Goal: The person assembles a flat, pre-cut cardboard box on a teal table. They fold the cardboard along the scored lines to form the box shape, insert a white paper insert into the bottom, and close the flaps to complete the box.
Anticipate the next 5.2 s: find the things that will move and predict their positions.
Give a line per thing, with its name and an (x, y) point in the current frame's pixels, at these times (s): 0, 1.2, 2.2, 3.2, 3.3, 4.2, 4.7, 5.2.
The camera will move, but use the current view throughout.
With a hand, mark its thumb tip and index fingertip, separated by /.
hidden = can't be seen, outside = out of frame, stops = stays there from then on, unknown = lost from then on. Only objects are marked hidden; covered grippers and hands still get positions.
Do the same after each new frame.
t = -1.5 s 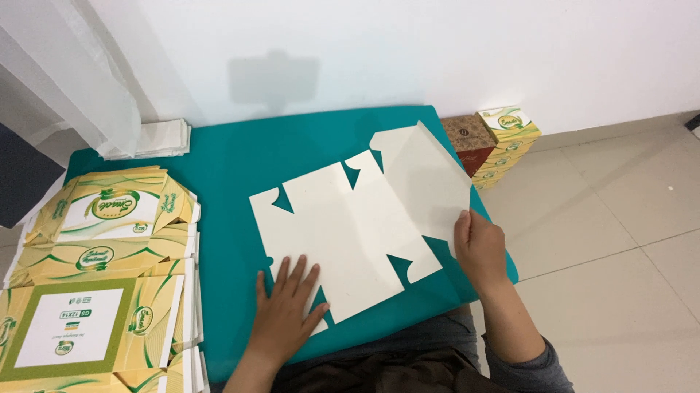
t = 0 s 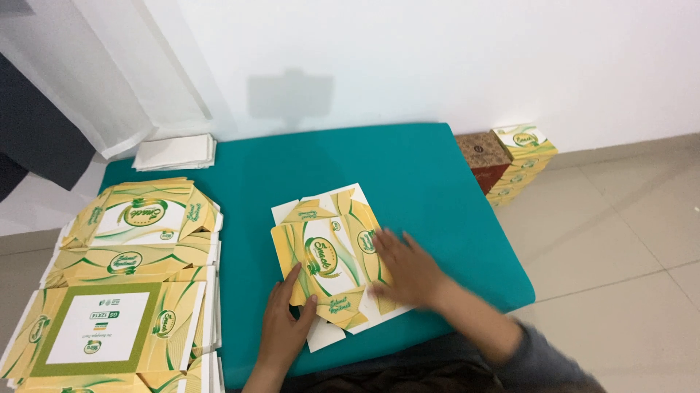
yellow and white cardboard snack box: (334, 262) (366, 265) (369, 262) (354, 250) (357, 251) (358, 244) (360, 241) (370, 240)
left hand: (314, 297)/(299, 266) (303, 302)/(286, 266) (346, 309)/(332, 269) (378, 294)/(379, 269) (376, 298)/(378, 272) (381, 298)/(377, 290) (384, 301)/(383, 308) (297, 279)/(305, 256)
right hand: (365, 291)/(372, 238) (430, 273)/(443, 236) (396, 300)/(399, 256) (417, 337)/(403, 326) (409, 321)/(399, 316) (392, 297)/(376, 289) (394, 297)/(380, 277) (442, 295)/(438, 290)

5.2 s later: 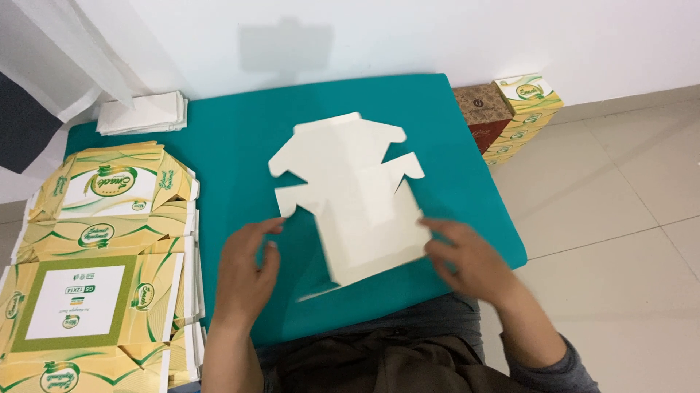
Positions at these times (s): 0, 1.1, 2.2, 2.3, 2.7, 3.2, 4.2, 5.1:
yellow and white cardboard snack box: (355, 202) (354, 206) (350, 203) (350, 203) (345, 194) stops
left hand: (275, 245)/(284, 220) (364, 247)/(374, 231) (409, 313)/(396, 277) (404, 308)/(392, 290) (263, 265)/(276, 237) (315, 272)/(322, 256) (294, 258)/(310, 245) (299, 257)/(311, 243)
right hand: (430, 257)/(426, 252) (401, 275)/(410, 267) (465, 214)/(437, 207) (456, 218)/(433, 214) (370, 307)/(349, 273) (407, 242)/(392, 226) (352, 228)/(362, 228) (332, 242)/(332, 240)

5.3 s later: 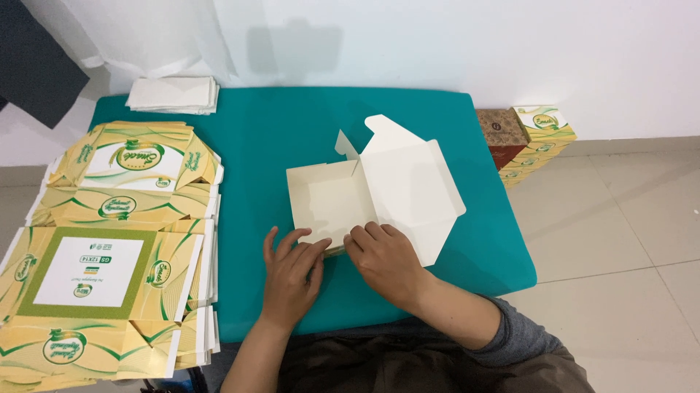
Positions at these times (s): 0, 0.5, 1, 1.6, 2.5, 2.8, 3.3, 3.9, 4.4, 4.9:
yellow and white cardboard snack box: (369, 196) (361, 197) (356, 204) (355, 205) (354, 205) (365, 211) stops
left hand: (321, 256)/(332, 242) (284, 244)/(299, 230) (318, 257)/(331, 243) (345, 257)/(344, 237) (362, 275)/(360, 259) (348, 270)/(350, 253) (361, 298)/(363, 274) (310, 279)/(329, 272) (370, 277)/(379, 255) (368, 244)/(385, 234)
right hand: (351, 245)/(351, 240) (412, 253)/(394, 246) (371, 294)/(374, 276) (379, 279)/(379, 279) (380, 286)/(381, 258) (428, 270)/(425, 251) (405, 272)/(398, 259) (376, 243)/(405, 264) (380, 238)/(385, 266) (406, 242)/(398, 265)

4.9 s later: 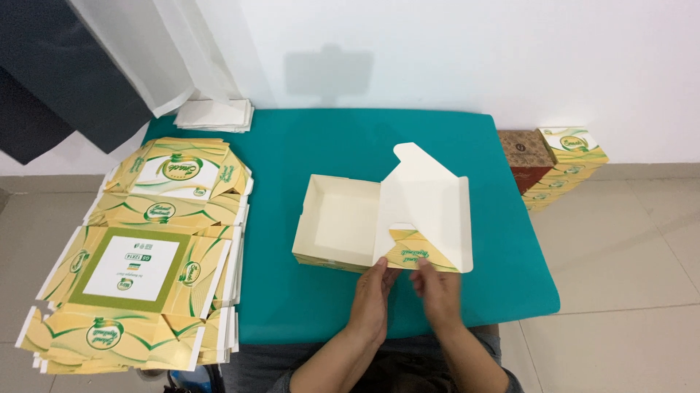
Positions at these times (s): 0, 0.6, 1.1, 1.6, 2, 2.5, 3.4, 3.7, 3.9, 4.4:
yellow and white cardboard snack box: (381, 222) (366, 217) (374, 219) (399, 214) (391, 224) (386, 226) (395, 224) (390, 227) (393, 228) (391, 207)
left hand: (382, 259)/(400, 250) (378, 265)/(385, 257) (381, 288)/(379, 309) (331, 254)/(343, 265) (355, 279)/(361, 266) (358, 283)/(361, 279) (380, 292)/(384, 302) (375, 301)/(382, 302) (365, 296)/(366, 309) (317, 200)/(315, 192)
right hand: (421, 260)/(413, 282) (406, 291)/(395, 302) (388, 276)/(388, 308) (397, 274)/(395, 298) (391, 301)/(379, 308) (390, 285)/(389, 297) (384, 279)/(383, 295) (413, 256)/(408, 278) (415, 260)/(401, 288) (445, 269)/(444, 257)

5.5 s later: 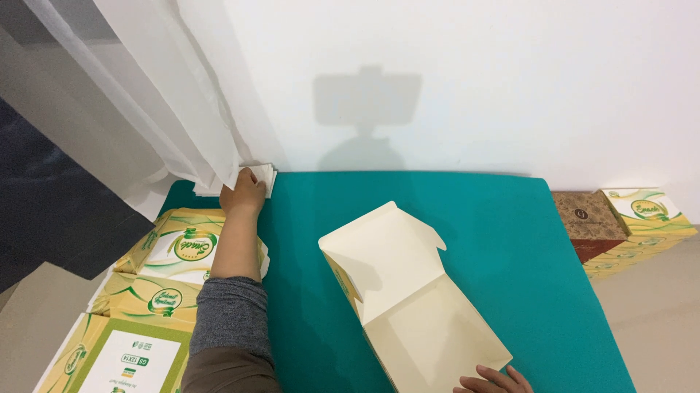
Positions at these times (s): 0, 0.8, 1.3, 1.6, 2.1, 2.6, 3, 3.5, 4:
yellow and white cardboard snack box: (407, 300) (408, 308) (411, 307) (449, 348) outside stops
white paper insert: (260, 177) (249, 183) (286, 173) (329, 272) outside outside outside outside outside
left hand: (259, 182)/(255, 186) (229, 171)/(232, 178) (251, 172)/(254, 184) (266, 253)/(273, 260) outside outside outside outside outside
right hand: outside/(453, 383) outside/(454, 382) outside/(454, 385) outside outside outside outside outside outside

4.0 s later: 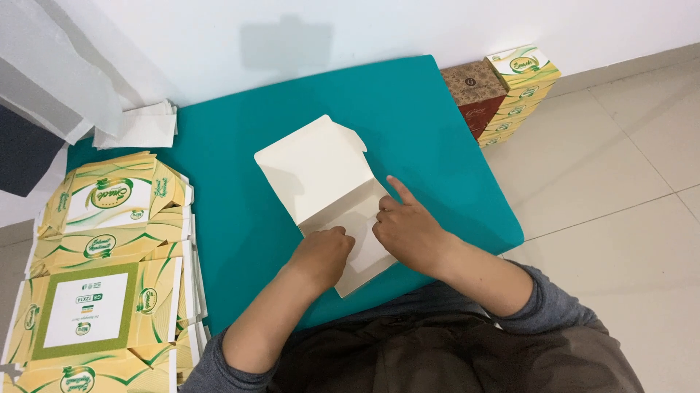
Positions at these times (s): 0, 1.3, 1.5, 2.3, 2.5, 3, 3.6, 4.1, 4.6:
yellow and white cardboard snack box: (334, 199) (332, 202) (332, 202) (336, 204) (336, 204) (337, 207) (346, 236) stops
white paper insert: (361, 240) (337, 248) (334, 247) (339, 256) stops
left hand: (333, 258)/(343, 254) (307, 258)/(288, 225) (307, 257)/(290, 224) (302, 242)/(277, 211) (274, 189)/(251, 165) (273, 223)/(282, 204) (294, 268)/(301, 248) (296, 269)/(303, 253) (301, 274)/(305, 258)
right hand: (395, 235)/(390, 234) (371, 252)/(359, 245) (361, 259)/(351, 270) (360, 226)/(347, 225) (380, 161)/(380, 135) (400, 197)/(395, 190) (400, 235)/(401, 223) (397, 239)/(399, 222) (397, 241)/(394, 218)

